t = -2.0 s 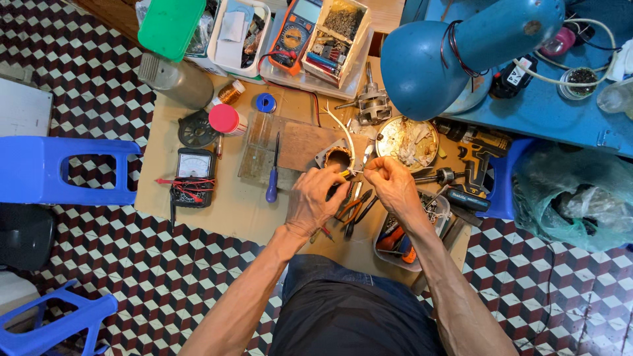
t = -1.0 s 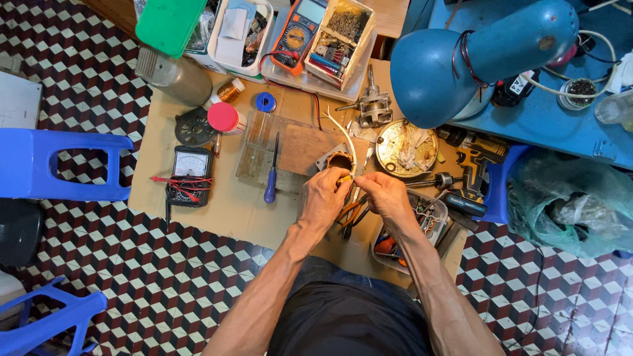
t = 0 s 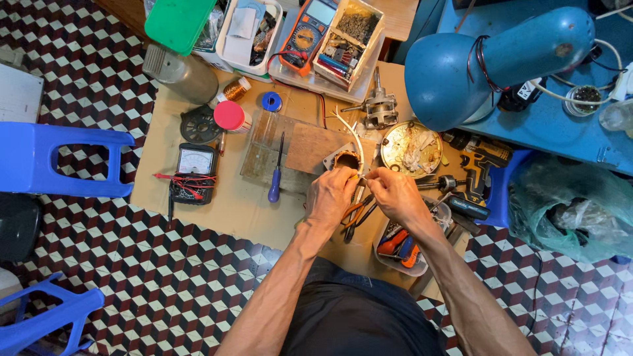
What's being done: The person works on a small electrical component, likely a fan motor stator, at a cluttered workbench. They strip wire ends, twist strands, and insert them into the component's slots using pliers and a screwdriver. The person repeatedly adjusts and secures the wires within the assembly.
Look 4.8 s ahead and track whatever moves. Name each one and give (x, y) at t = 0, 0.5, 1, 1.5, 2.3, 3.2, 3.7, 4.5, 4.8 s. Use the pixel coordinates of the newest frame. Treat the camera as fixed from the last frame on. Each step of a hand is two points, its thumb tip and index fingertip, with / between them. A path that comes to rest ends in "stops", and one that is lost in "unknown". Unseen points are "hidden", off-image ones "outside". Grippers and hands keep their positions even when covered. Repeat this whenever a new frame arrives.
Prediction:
thin white string: (362, 178) (363, 177) (365, 182) (481, 224) outside outside outside outside outside
left hand: (356, 178)/(351, 177) (356, 177)/(353, 177) (360, 181)/(358, 178) (471, 227)/(469, 216) (585, 288)/(586, 276) outside outside outside outside
right hand: (370, 179)/(368, 178) (371, 180)/(364, 180) (372, 185)/(366, 183) (499, 234)/(490, 231) outside outside outside outside outside

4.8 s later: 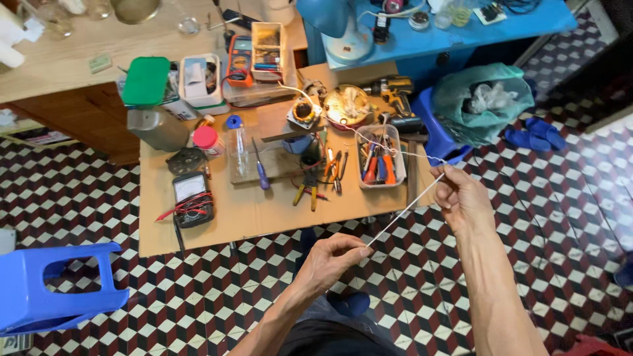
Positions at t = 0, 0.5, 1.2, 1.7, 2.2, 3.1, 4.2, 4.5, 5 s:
fan motor stator with white lead: (304, 112) (304, 112) (304, 112) (304, 112) (304, 112) (304, 112) (304, 112) (321, 87) (317, 80)
thin white string: (420, 195) (408, 169) (377, 142) (368, 143) (364, 118) (371, 130) (368, 130) (368, 119) (343, 100)
left hand: (365, 251)/(365, 252) (342, 193)/(343, 196) (357, 191)/(359, 190) (337, 155)/(336, 159) (323, 137)/(324, 144) (337, 147)/(341, 151) (326, 129)/(313, 110) (331, 138)/(323, 116) (319, 118)/(314, 114)
right hand: (449, 166)/(437, 170) (452, 153)/(444, 156) (359, 169)/(351, 182) (346, 161)/(344, 156) (344, 148)/(342, 149) (354, 146)/(350, 152) (373, 147)/(370, 151) (365, 139)/(364, 143) (353, 99)/(351, 107)

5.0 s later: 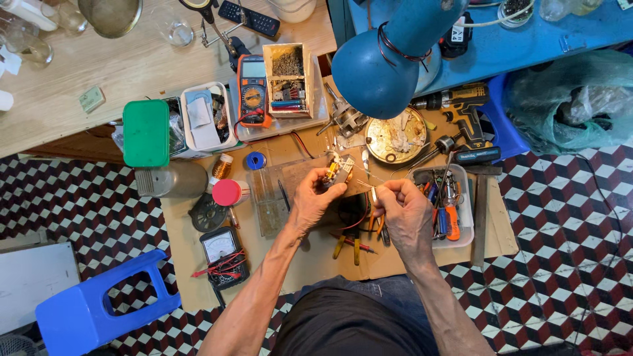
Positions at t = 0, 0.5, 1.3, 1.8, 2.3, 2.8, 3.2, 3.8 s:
fan motor stator with white lead: (338, 171) (341, 175) (343, 176) (361, 168) (381, 166) (377, 167) (375, 171) (372, 170)
thin white string: (370, 185) (365, 175) (365, 174) (384, 175) (403, 175) (399, 174) (395, 175) (390, 174)
left hand: (342, 186)/(336, 173) (338, 191)/(338, 179) (341, 191)/(339, 181) (351, 187)/(349, 162) (371, 184)/(368, 155) (367, 184)/(366, 159) (365, 189)/(366, 167) (356, 187)/(366, 173)
right hand: (382, 188)/(379, 191) (368, 180)/(368, 186) (368, 179)/(368, 186) (394, 181)/(390, 184) (407, 181)/(402, 184) (406, 181)/(402, 184) (399, 177)/(398, 179) (401, 179)/(399, 181)

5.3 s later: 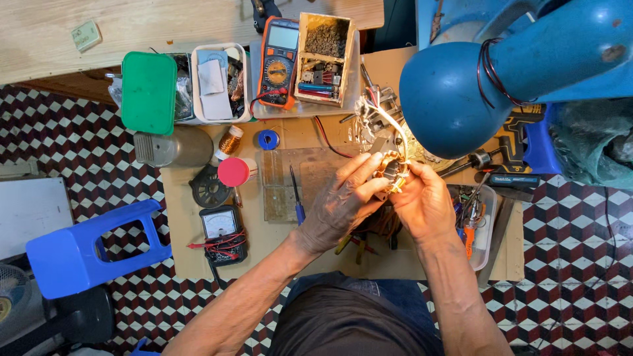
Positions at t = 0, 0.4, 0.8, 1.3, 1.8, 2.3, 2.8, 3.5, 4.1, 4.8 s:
fan motor stator with white lead: (390, 171) (393, 176) (388, 179) (382, 176) (364, 177) (364, 183) (388, 167) (411, 168) (404, 171) (359, 190)
thin white string: (404, 171) (404, 178) (399, 176) (392, 174) (384, 172) (386, 178) (416, 173) (436, 167) (421, 171) (378, 195)
left hand: (380, 202)/(384, 179) (378, 209)/(390, 198) (375, 211)/(392, 202) (379, 211)/(382, 193) (355, 194)/(356, 172) (346, 198)/(355, 183) (366, 174)/(377, 158) (390, 173)/(400, 157) (398, 185)/(393, 158) (372, 211)/(352, 184)
right hand: (415, 163)/(402, 157) (409, 169)/(393, 164) (408, 168)/(392, 160) (405, 169)/(390, 163) (412, 181)/(401, 183) (396, 191)/(395, 197) (427, 181)/(424, 183) (438, 176)/(444, 185) (427, 172)/(435, 178) (385, 195)/(380, 195)

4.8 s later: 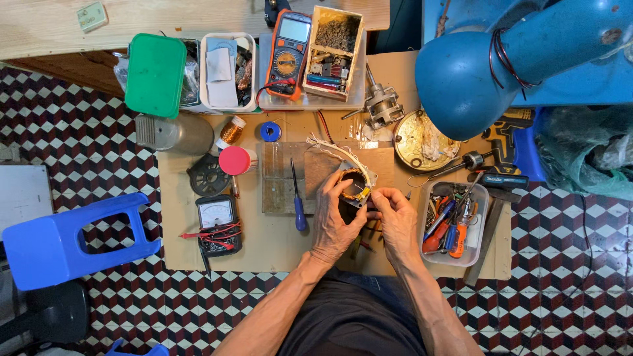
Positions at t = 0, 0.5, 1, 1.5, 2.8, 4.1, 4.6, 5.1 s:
fan motor stator with white lead: (354, 186) (357, 184) (360, 182) (363, 182) (374, 175) stops
thin white string: (371, 193) (374, 185) (374, 182) (391, 197) (390, 161) (461, 207) (424, 199) (431, 189)
left hand: (365, 206)/(348, 179) (355, 188)/(356, 176) (360, 185)/(361, 177) (355, 186)/(352, 176) (384, 174)/(386, 171) (378, 167)/(390, 162) (343, 139)/(345, 130) (343, 103)/(346, 93)
right hand: (378, 193)/(373, 194) (378, 187)/(375, 187) (379, 185)/(375, 184) (409, 200)/(402, 208) (394, 151)/(386, 141) (583, 240)/(574, 241) (527, 240)/(520, 236) (551, 229)/(540, 228)

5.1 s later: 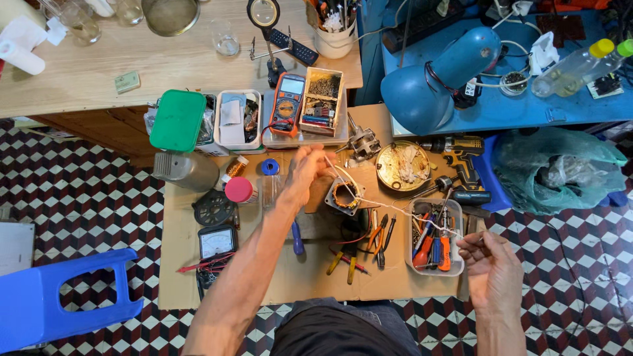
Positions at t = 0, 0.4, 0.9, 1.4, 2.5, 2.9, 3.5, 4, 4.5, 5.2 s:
fan motor stator with white lead: (344, 196) (344, 196) (344, 196) (344, 196) (344, 196) (344, 196) (347, 187) (346, 171) (354, 175) (361, 179)
thin white string: (396, 210) (389, 208) (385, 209) (390, 217) (463, 225) (431, 217) (364, 190) (370, 194) (378, 205) (386, 184)
left hand: (323, 148)/(325, 143) (315, 125)/(313, 128) (309, 131)/(311, 135) (368, 134)/(378, 127) (418, 218)/(417, 215) (363, 223)/(362, 216) (353, 203)/(328, 166) (353, 181)/(333, 164) (355, 190)/(349, 186) (356, 196)/(353, 189)
right hand: (490, 235)/(484, 236) (469, 231)/(464, 232) (457, 229)/(452, 230) (471, 239)/(465, 241) (580, 245)/(570, 243) (555, 235)/(546, 236) (370, 208)/(375, 178) (409, 223)/(400, 227) (397, 242)/(390, 252) (422, 199)/(418, 190)

